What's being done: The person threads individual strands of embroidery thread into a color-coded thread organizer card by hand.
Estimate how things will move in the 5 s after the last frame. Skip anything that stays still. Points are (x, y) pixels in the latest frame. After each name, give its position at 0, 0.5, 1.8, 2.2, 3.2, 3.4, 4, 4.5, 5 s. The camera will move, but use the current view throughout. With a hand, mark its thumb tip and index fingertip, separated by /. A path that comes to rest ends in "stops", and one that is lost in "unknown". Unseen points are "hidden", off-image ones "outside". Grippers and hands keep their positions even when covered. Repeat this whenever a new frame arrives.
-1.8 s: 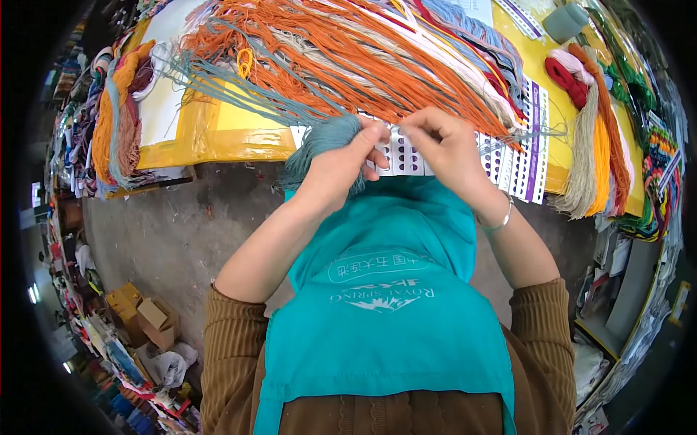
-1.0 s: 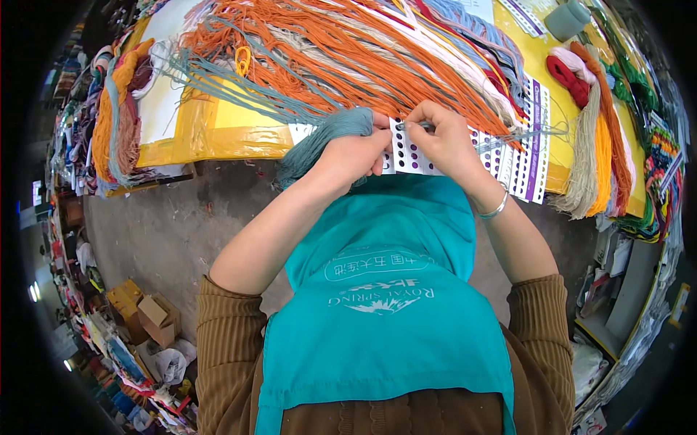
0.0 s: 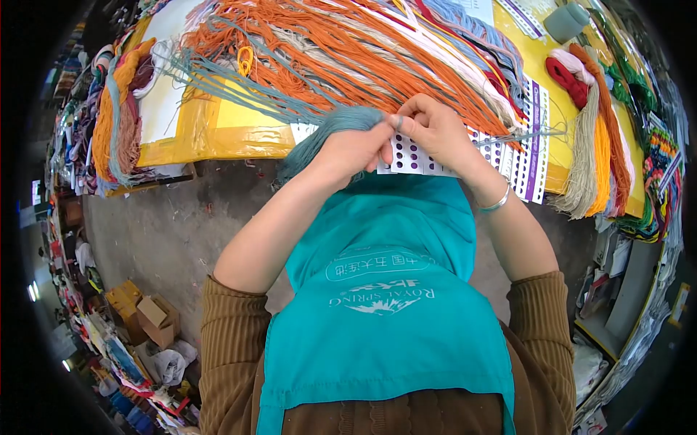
blue-grey thread bundle: (333, 127) (273, 158) (304, 129) (293, 116) (161, 192) (189, 169) (331, 136) (340, 135) (342, 128)
blue-grey thread strand: (501, 139) (336, 118) hidden hidden hidden hidden hidden hidden hidden
blue-grey thread strand: hidden hidden (331, 88) (332, 96) (652, 134) (578, 120) (512, 134) stops
left hand: (393, 127)/(391, 150) (277, 98)/(268, 112) (302, 81)/(347, 76) (324, 101)/(338, 80) (85, 176)/(90, 148) (155, 124)/(178, 82) (391, 128)/(397, 130) (406, 137)/(406, 132) (407, 129)/(408, 135)
right hand: (393, 122)/(404, 119) (401, 119)/(405, 117) (350, 101)/(346, 101) (349, 106)/(350, 106) unknown

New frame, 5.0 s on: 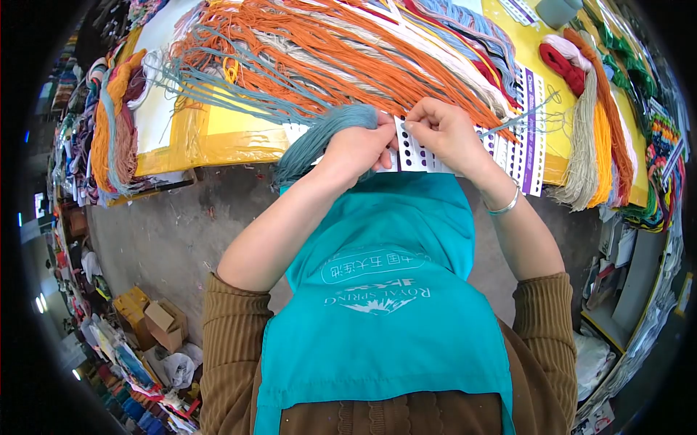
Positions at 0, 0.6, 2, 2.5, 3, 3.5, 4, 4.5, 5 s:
blue-grey thread bundle: (327, 128) (326, 131) (307, 133) (291, 121) (292, 112) (275, 126) (158, 183) (337, 118) (340, 123)
blue-grey thread strand: hidden hidden hidden (336, 102) (337, 97) (391, 80) (613, 132) (528, 138) (523, 136)
left hand: (393, 126)/(394, 132) (399, 131)/(400, 147) (289, 71)/(350, 69) (308, 98)/(335, 87) (316, 109)/(333, 81) (230, 109)/(242, 117) (82, 163)/(91, 129) (404, 127)/(410, 125) (405, 118)/(407, 122)
right hand: (409, 129)/(412, 125) (395, 122)/(406, 120) (321, 114)/(317, 107) (356, 106)/(356, 106) (356, 106)/(356, 106) (467, 36)/(458, 51) unknown

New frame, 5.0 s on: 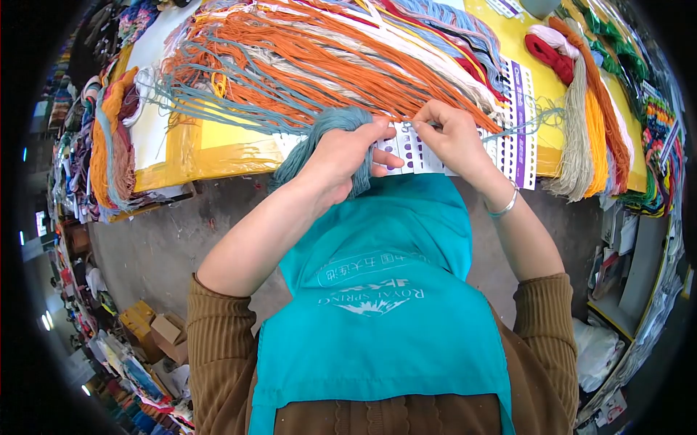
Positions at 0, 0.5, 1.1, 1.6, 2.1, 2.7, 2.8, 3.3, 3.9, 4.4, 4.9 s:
blue-grey thread bundle: (325, 130) (331, 132) (329, 124) (327, 127) (263, 162) (256, 116) (282, 126) (298, 140) (294, 131) (262, 122) (183, 187)
blue-grey thread strand: (510, 130) (509, 131) (510, 130) (510, 131) (333, 118) hidden hidden hidden hidden hidden hidden
blue-grey thread strand: hidden hidden hidden hidden hidden hidden hidden (326, 112) (326, 107) (330, 148) (575, 97)
left hand: (387, 122)/(391, 125) (404, 135)/(400, 133) (388, 129)/(390, 134) (399, 131)/(395, 152) (233, 92)/(230, 106) (228, 60)/(285, 45) (255, 68)/(317, 57) (284, 89)/(342, 83) (303, 93)/(335, 77) (284, 127)/(304, 127) (81, 205)/(82, 186)
right hand: (418, 125)/(419, 124) (420, 128)/(419, 126) (409, 130)/(411, 126) (399, 120)/(408, 117) (410, 127)/(409, 115) (382, 117)/(380, 109) (349, 113)/(346, 108) (348, 102)/(345, 106) (338, 115)/(338, 114) (367, 117)/(366, 124) unknown

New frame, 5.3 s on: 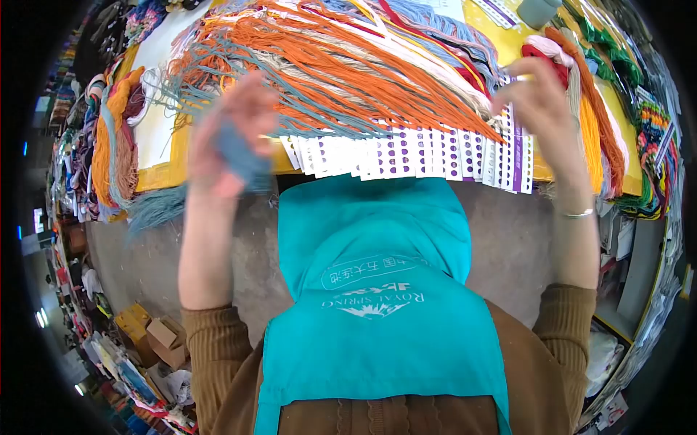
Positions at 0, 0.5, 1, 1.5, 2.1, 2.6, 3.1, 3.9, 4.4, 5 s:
blue-grey thread bundle: (236, 156) (346, 130) (347, 140) (349, 134) (350, 132) (298, 151) (264, 116) (325, 145) (320, 131) (269, 157)
blue-grey thread strand: (523, 109) (521, 135) (518, 136) (519, 137) (518, 139) (365, 121) hidden hidden hidden hidden
blue-grey thread strand: hidden hidden hidden hidden hidden hidden hidden (343, 110) (351, 113) (401, 108)
left hand: (212, 111)/(259, 73) (411, 127)/(411, 136) (415, 139)/(415, 139) (418, 136)/(419, 138) (421, 133)/(420, 151) (299, 87)/(292, 97) (243, 52)/(281, 46) (318, 93)/(372, 97) (338, 102)/(370, 98) (216, 98)/(232, 95)
right hand: (518, 93)/(508, 70) (429, 135)/(424, 127) (435, 135)/(436, 136) (432, 135)/(433, 134) (422, 127)/(426, 124) (429, 130)/(428, 122) (422, 131)/(421, 124) (359, 121)/(358, 123) (362, 117)/(361, 119) (476, 84)/(459, 81)

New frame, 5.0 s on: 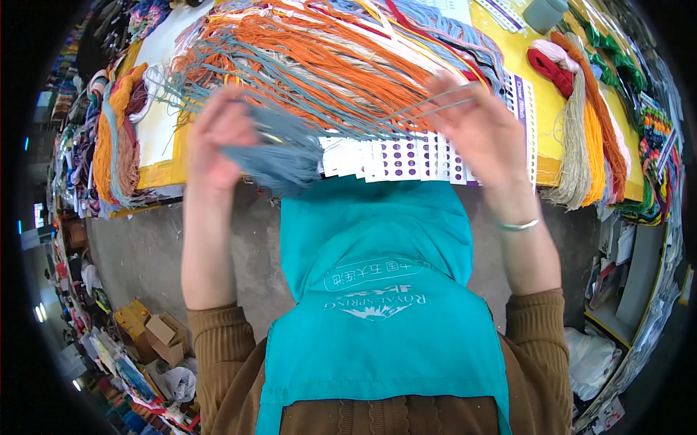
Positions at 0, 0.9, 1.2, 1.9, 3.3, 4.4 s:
blue-grey thread bundle: (274, 158) (317, 125) (366, 125) (359, 137) (362, 126) (362, 131)
blue-grey thread strand: (408, 112) (543, 145) (531, 152) stops
left hand: (221, 97)/(237, 95) (368, 113)/(386, 104) (430, 132)/(426, 136) (425, 136)/(424, 138) (417, 133)/(417, 137) (419, 130)/(425, 148)
right hand: (484, 90)/(467, 86) (470, 131)/(462, 108) (436, 155)/(430, 124) (451, 140)/(450, 138) (438, 142)/(442, 135) (438, 142)/(444, 134)

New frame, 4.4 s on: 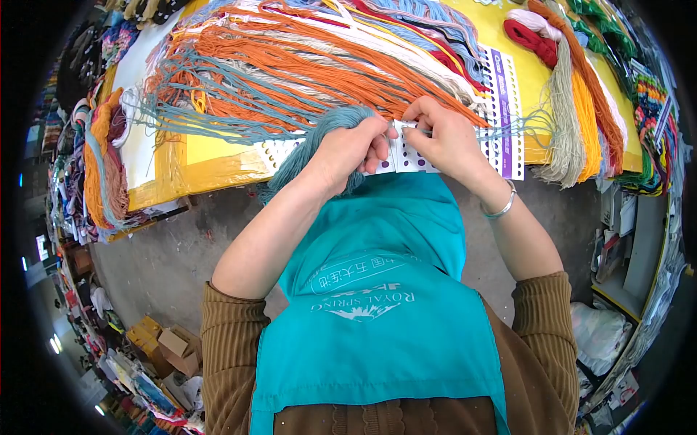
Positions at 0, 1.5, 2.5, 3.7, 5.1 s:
blue-grey thread bundle: (323, 130) (334, 141) (329, 132) (341, 134) (169, 165)
blue-grey thread strand: (507, 130) (504, 131) (503, 131) (507, 128) (238, 116)
white and purple thread organizer card: (407, 150) (409, 154) (406, 154) (412, 155) (317, 117)
left hand: (384, 120)/(393, 138) (394, 147)/(393, 124) (390, 125)/(387, 126) (407, 133)/(398, 146) (124, 90)/(135, 94)
right hand: (408, 130)/(414, 121) (408, 132)/(403, 126) (404, 134)/(400, 126) (402, 126)/(403, 118) (353, 136)/(335, 124)

